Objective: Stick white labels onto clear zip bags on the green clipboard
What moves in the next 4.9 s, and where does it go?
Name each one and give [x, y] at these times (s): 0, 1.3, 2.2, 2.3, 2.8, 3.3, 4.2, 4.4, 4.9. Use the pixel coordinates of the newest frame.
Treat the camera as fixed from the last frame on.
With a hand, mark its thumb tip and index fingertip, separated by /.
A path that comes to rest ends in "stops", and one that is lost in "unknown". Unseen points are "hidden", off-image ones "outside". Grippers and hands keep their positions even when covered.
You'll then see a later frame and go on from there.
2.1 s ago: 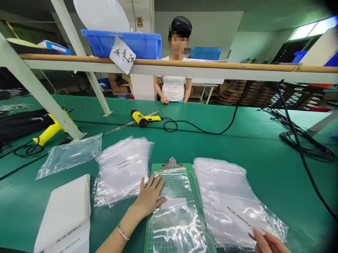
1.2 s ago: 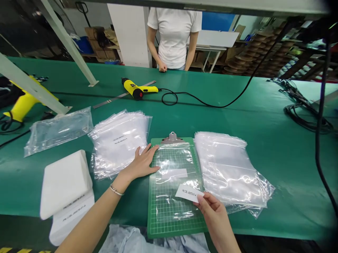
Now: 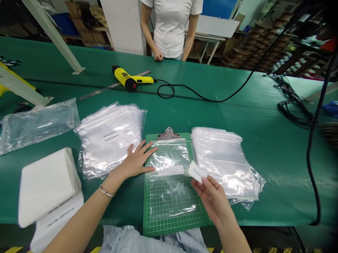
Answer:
white printed label: [197, 173] [185, 124] [185, 164] [185, 164] [184, 168] [186, 166] [171, 170] stops
left hand: [156, 168]/[158, 148] [155, 177]/[157, 148] unknown
right hand: [202, 175]/[202, 178] [185, 134]/[187, 136] [191, 169]/[195, 169] [191, 169]/[196, 169] [190, 170]/[194, 170] [191, 168]/[194, 170] [178, 167]/[181, 171] stops

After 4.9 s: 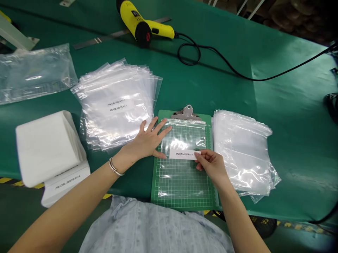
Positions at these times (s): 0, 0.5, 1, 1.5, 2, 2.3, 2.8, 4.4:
white printed label: [184, 154] [184, 154] [186, 154] [189, 155] [188, 153] [106, 112] stops
right hand: [194, 152]/[194, 157] [193, 152]/[195, 157] [193, 152]/[194, 157] [201, 152]/[196, 156] [191, 164]/[192, 147] [193, 166]/[199, 151] [184, 171]/[192, 153] [169, 172]/[166, 159]

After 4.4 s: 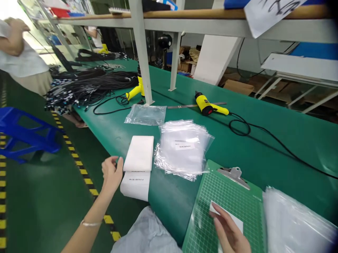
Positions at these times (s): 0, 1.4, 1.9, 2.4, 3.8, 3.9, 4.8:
folded strip of white labels: [138, 163] [143, 162] [145, 154] [146, 155] [145, 159] [145, 160] [152, 150]
white printed label: hidden [136, 206] hidden hidden [53, 178] [66, 176] [195, 213]
left hand: [124, 157]/[120, 156] [142, 119]/[148, 110] [147, 196]/[152, 194] [147, 196]/[151, 195] [48, 178]/[49, 186] [58, 181]/[64, 182] [189, 208]/[186, 217]
right hand: [217, 216]/[211, 204] [142, 201]/[146, 201] [142, 205]/[144, 201] [142, 205]/[145, 203] [145, 204]/[149, 192] [153, 201]/[161, 182] [208, 215]/[205, 204]

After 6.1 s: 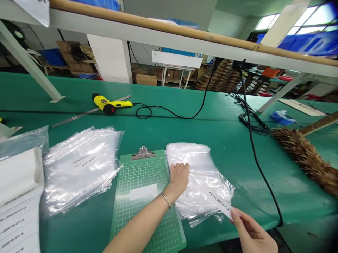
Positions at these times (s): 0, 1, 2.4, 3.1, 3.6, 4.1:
white printed label: [219, 202] [198, 189] [186, 188] [184, 189] [183, 188] [177, 190]
clear zip bag: [196, 178] [146, 197] stops
left hand: [190, 170]/[189, 168] [135, 198]/[140, 177] [132, 186]/[133, 165] [129, 191]/[128, 163] [128, 190]/[128, 163] unknown
right hand: [229, 210]/[230, 209] [206, 195]/[210, 194] [192, 193]/[197, 192] [190, 193]/[195, 193] [189, 193]/[194, 192] [184, 194]/[188, 192]

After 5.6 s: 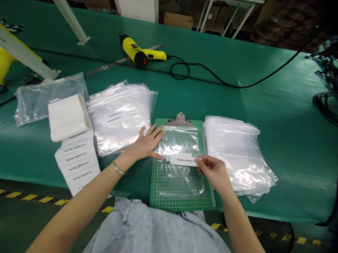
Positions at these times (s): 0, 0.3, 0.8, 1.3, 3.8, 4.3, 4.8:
white printed label: [184, 160] [182, 158] [179, 156] [178, 156] [181, 159] stops
right hand: [196, 158]/[195, 160] [191, 154]/[190, 156] [186, 153]/[186, 155] [186, 153]/[186, 156] [204, 151]/[200, 145] [178, 171]/[176, 157] [194, 170]/[197, 156]

